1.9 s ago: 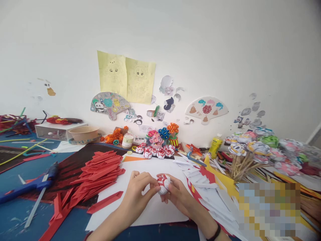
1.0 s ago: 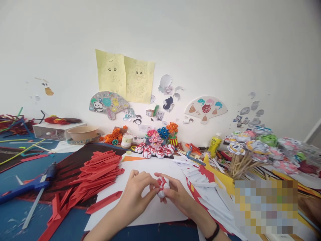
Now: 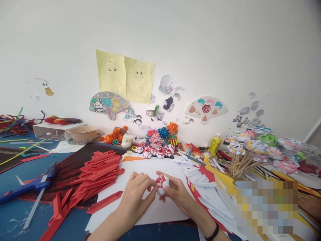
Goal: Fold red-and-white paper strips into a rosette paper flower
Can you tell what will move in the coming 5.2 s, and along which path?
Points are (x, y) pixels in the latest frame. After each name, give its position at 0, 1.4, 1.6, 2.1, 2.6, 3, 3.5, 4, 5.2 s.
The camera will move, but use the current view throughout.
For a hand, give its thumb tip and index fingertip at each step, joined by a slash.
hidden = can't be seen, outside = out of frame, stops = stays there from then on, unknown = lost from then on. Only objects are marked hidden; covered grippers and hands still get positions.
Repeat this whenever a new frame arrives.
left hand: (155, 185)/(156, 190) (157, 186)/(157, 192) (158, 186)/(158, 192) (159, 186)/(158, 195) (161, 186)/(159, 194) (162, 187)/(158, 193) (158, 185)/(157, 191) (156, 185)/(157, 189) (153, 186)/(156, 191)

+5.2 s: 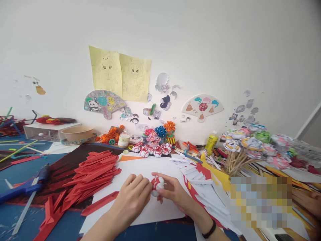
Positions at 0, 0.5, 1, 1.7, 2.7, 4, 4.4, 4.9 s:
right hand: (157, 190)/(153, 174) (160, 190)/(154, 173) (159, 192)/(154, 173) (161, 190)/(157, 172) (160, 187)/(156, 174) (160, 188)/(157, 174) (158, 196)/(160, 184) (164, 191)/(160, 181)

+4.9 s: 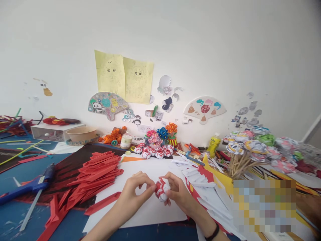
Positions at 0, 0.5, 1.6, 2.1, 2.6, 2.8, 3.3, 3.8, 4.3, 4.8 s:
right hand: (166, 192)/(163, 182) (168, 193)/(162, 183) (167, 192)/(161, 184) (167, 193)/(160, 182) (168, 185)/(158, 179) (167, 186)/(160, 176) (166, 191)/(162, 173) (161, 194)/(161, 176) (165, 193)/(161, 174) (165, 190)/(160, 175)

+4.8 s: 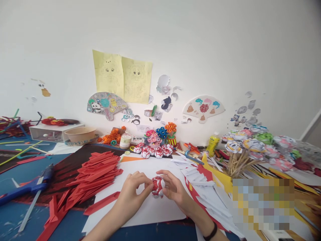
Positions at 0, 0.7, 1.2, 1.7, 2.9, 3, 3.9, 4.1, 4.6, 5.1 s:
left hand: (153, 183)/(152, 192) (156, 187)/(155, 195) (154, 188)/(155, 195) (156, 186)/(156, 193) (160, 198)/(161, 180) (159, 196)/(160, 180) (159, 189)/(155, 182) (152, 184)/(153, 179) (153, 188)/(156, 191) (153, 185)/(155, 189)
right hand: (164, 189)/(158, 174) (164, 191)/(159, 173) (161, 193)/(158, 175) (164, 192)/(160, 173) (169, 178)/(153, 178) (170, 177)/(153, 177) (163, 191)/(154, 184) (166, 185)/(156, 185) (163, 182)/(156, 188) (163, 187)/(157, 183)

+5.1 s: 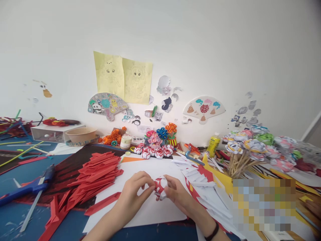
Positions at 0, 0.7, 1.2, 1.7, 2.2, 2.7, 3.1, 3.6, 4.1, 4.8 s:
red-and-white paper flower: (160, 187) (160, 191) (160, 192) stops
left hand: (154, 185)/(155, 190) (154, 183)/(154, 191) (157, 184)/(155, 192) (156, 184)/(156, 194) (156, 184)/(155, 192) (158, 187)/(156, 195) (158, 189)/(156, 196) stops
right hand: (164, 188)/(158, 184) (163, 192)/(158, 188) (163, 194)/(157, 187) (163, 196)/(157, 189) (163, 196)/(156, 189) (164, 196)/(156, 188) (163, 195)/(156, 188) (163, 196)/(156, 189) stops

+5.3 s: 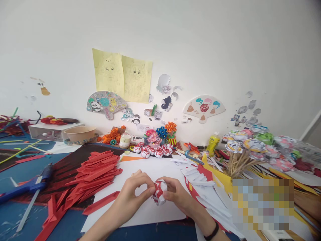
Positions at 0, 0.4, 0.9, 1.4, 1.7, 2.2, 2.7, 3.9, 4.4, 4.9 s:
left hand: (157, 187)/(154, 195) (157, 188)/(153, 195) (151, 192)/(156, 196) (153, 184)/(153, 191) (154, 183)/(152, 189) (149, 184)/(151, 190) (151, 181)/(151, 187) (148, 184)/(149, 190) (155, 181)/(155, 191) (156, 183)/(155, 191)
right hand: (162, 195)/(156, 186) (162, 195)/(156, 187) (166, 188)/(157, 178) (166, 195)/(160, 174) (165, 197)/(159, 175) (159, 204)/(160, 181) (164, 203)/(163, 179) (156, 201)/(157, 178) (164, 202)/(161, 177) (164, 202)/(161, 178)

